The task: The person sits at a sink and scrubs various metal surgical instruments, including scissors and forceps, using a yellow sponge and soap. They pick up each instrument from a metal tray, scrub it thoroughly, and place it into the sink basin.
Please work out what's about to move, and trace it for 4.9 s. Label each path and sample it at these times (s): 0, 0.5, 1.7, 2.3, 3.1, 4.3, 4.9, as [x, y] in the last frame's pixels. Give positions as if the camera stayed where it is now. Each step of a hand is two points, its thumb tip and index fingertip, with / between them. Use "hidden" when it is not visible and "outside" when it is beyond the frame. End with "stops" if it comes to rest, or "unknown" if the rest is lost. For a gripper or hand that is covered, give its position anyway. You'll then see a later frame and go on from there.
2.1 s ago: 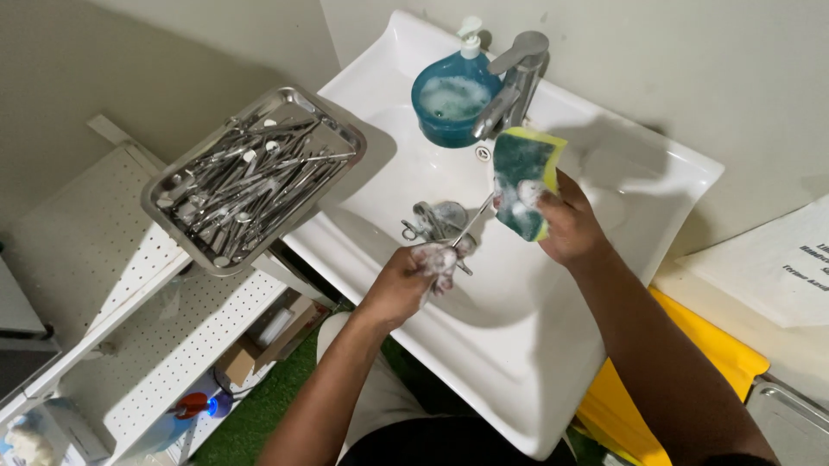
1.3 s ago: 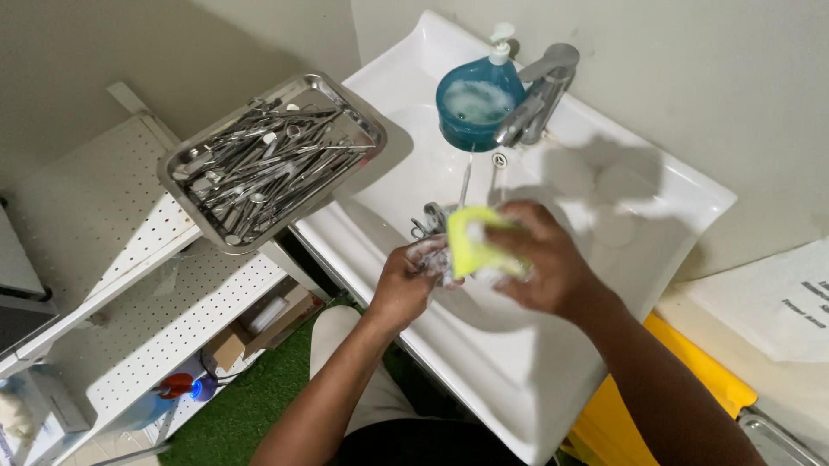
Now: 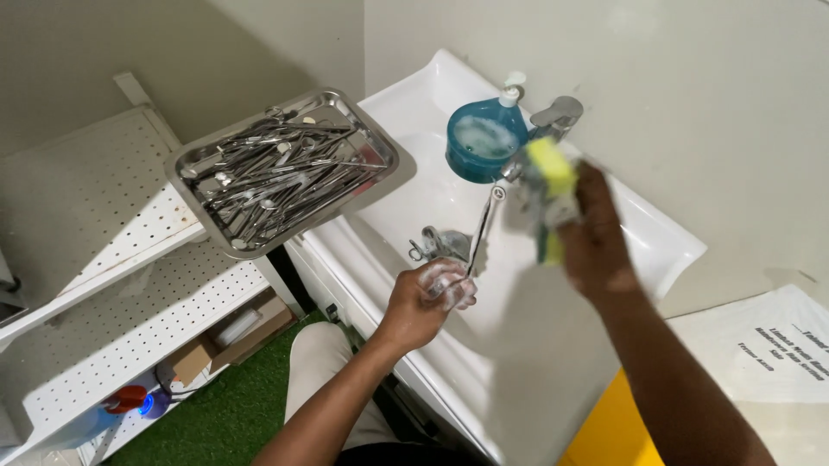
yellow and green sponge: [549, 194] [472, 260] [517, 191] [523, 179] [469, 267] [593, 193] [579, 197]
steel tweezers: [478, 238] [452, 233] [480, 250] [479, 244] [475, 233] [492, 245] [455, 259]
left hand: [461, 287]/[467, 274] [443, 269]/[452, 260] [459, 293]/[467, 277] [454, 293]/[462, 273] [445, 287]/[462, 274] [450, 240]/[454, 233] [434, 247]/[426, 245]
right hand: [562, 216]/[572, 164] [479, 283]/[485, 236] [525, 232]/[507, 201] [526, 204]/[512, 189] [489, 301]/[467, 276] [600, 204]/[609, 167] [596, 197]/[576, 176]

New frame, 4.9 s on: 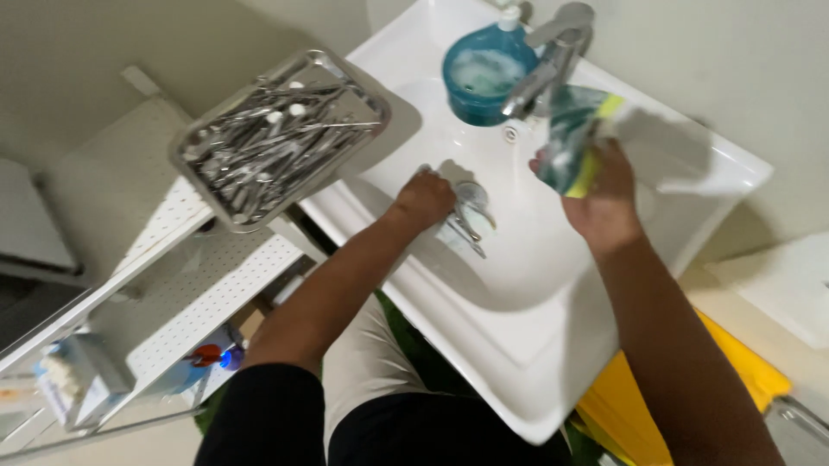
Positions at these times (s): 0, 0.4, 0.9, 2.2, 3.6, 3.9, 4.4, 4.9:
yellow and green sponge: [579, 140] [544, 166] [536, 170] [522, 193] [474, 241] [474, 239] [492, 179] [447, 179]
steel tweezers with angled tips: hidden hidden hidden [416, 164] [463, 199] [462, 197] [453, 186] [447, 223]
left hand: [440, 208]/[432, 206] [373, 134]/[376, 133] [282, 172]/[281, 165] [369, 148]/[378, 140] [437, 239]/[458, 216] [436, 240]/[451, 214] [453, 225]/[463, 210] [447, 228]/[461, 221]
right hand: [598, 138]/[575, 114] [541, 186]/[539, 132] [534, 188]/[534, 135] [532, 195]/[499, 152] [496, 267]/[459, 223] [492, 270]/[457, 227] [505, 208]/[516, 145] [464, 215]/[433, 180]

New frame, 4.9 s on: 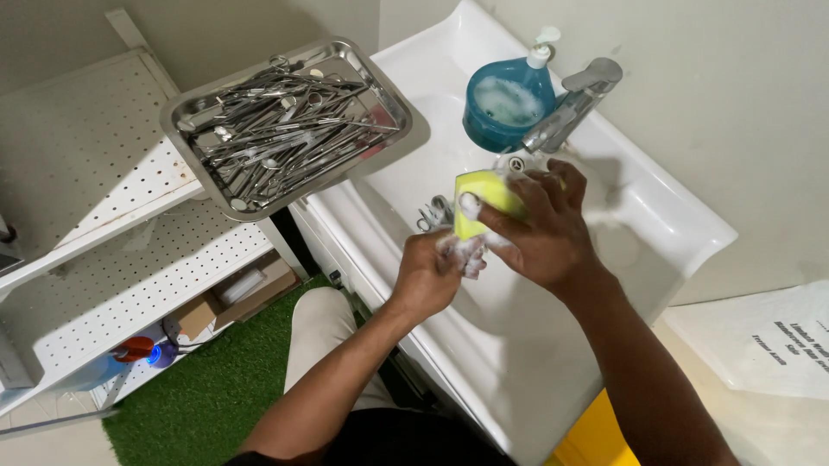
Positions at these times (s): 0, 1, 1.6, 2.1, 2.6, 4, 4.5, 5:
yellow and green sponge: [486, 202] [573, 134] [553, 147] [562, 142] [566, 129] [529, 193] [545, 192] [563, 205]
steel tweezers with angled tips: [469, 243] [490, 208] [485, 209] [492, 212] [494, 210] [500, 216] [517, 222] [504, 217]
left hand: [468, 249]/[482, 243] [466, 256]/[484, 247] [462, 259]/[473, 236] [464, 261]/[474, 240] [463, 260]/[475, 244] [457, 254]/[472, 241] [472, 270]/[490, 247] [468, 256]/[481, 246]
right hand: [493, 239]/[476, 201] [556, 186]/[564, 155] [548, 199]/[545, 162] [558, 196]/[552, 158] [557, 179]/[550, 149] [534, 214]/[524, 157] [552, 203]/[539, 148] [575, 205]/[588, 168]

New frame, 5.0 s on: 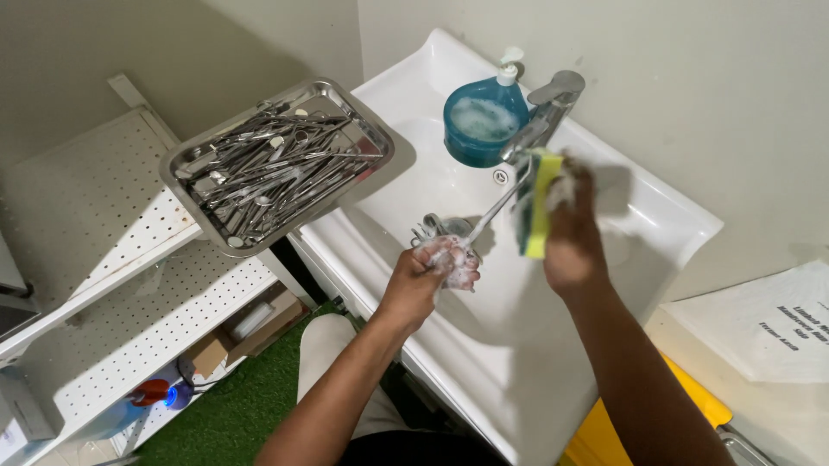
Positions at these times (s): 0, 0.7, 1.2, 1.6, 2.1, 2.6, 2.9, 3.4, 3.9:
yellow and green sponge: [539, 203] [548, 204] [481, 231] [487, 216] [503, 175] [538, 153] [494, 224] [480, 236] [511, 226]
steel tweezers with angled tips: [484, 220] [477, 216] [478, 203] [468, 231] [467, 221] [476, 216] [465, 216] [453, 208] [468, 212]
left hand: [454, 261]/[466, 250] [456, 260]/[466, 247] [452, 267]/[458, 242] [456, 263]/[462, 242] [456, 260]/[458, 239] [459, 269]/[459, 243] [456, 258]/[459, 241] [450, 253]/[452, 232] [451, 256]/[456, 237]
right hand: [549, 202]/[559, 166] [552, 194]/[560, 177] [498, 265]/[477, 241] [511, 246]/[492, 224] [529, 206]/[505, 186] [541, 186]/[529, 166] [501, 260]/[511, 212] [490, 272]/[490, 223] [541, 237]/[537, 189]

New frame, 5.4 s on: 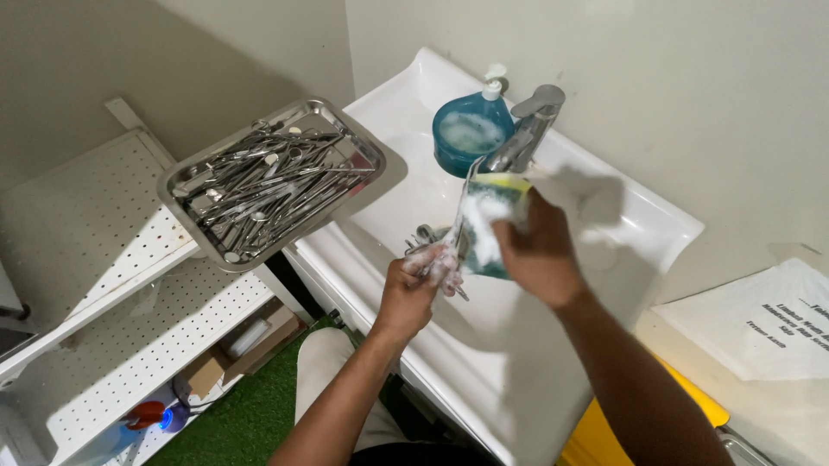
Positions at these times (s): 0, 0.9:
yellow and green sponge: [496, 224] [511, 212]

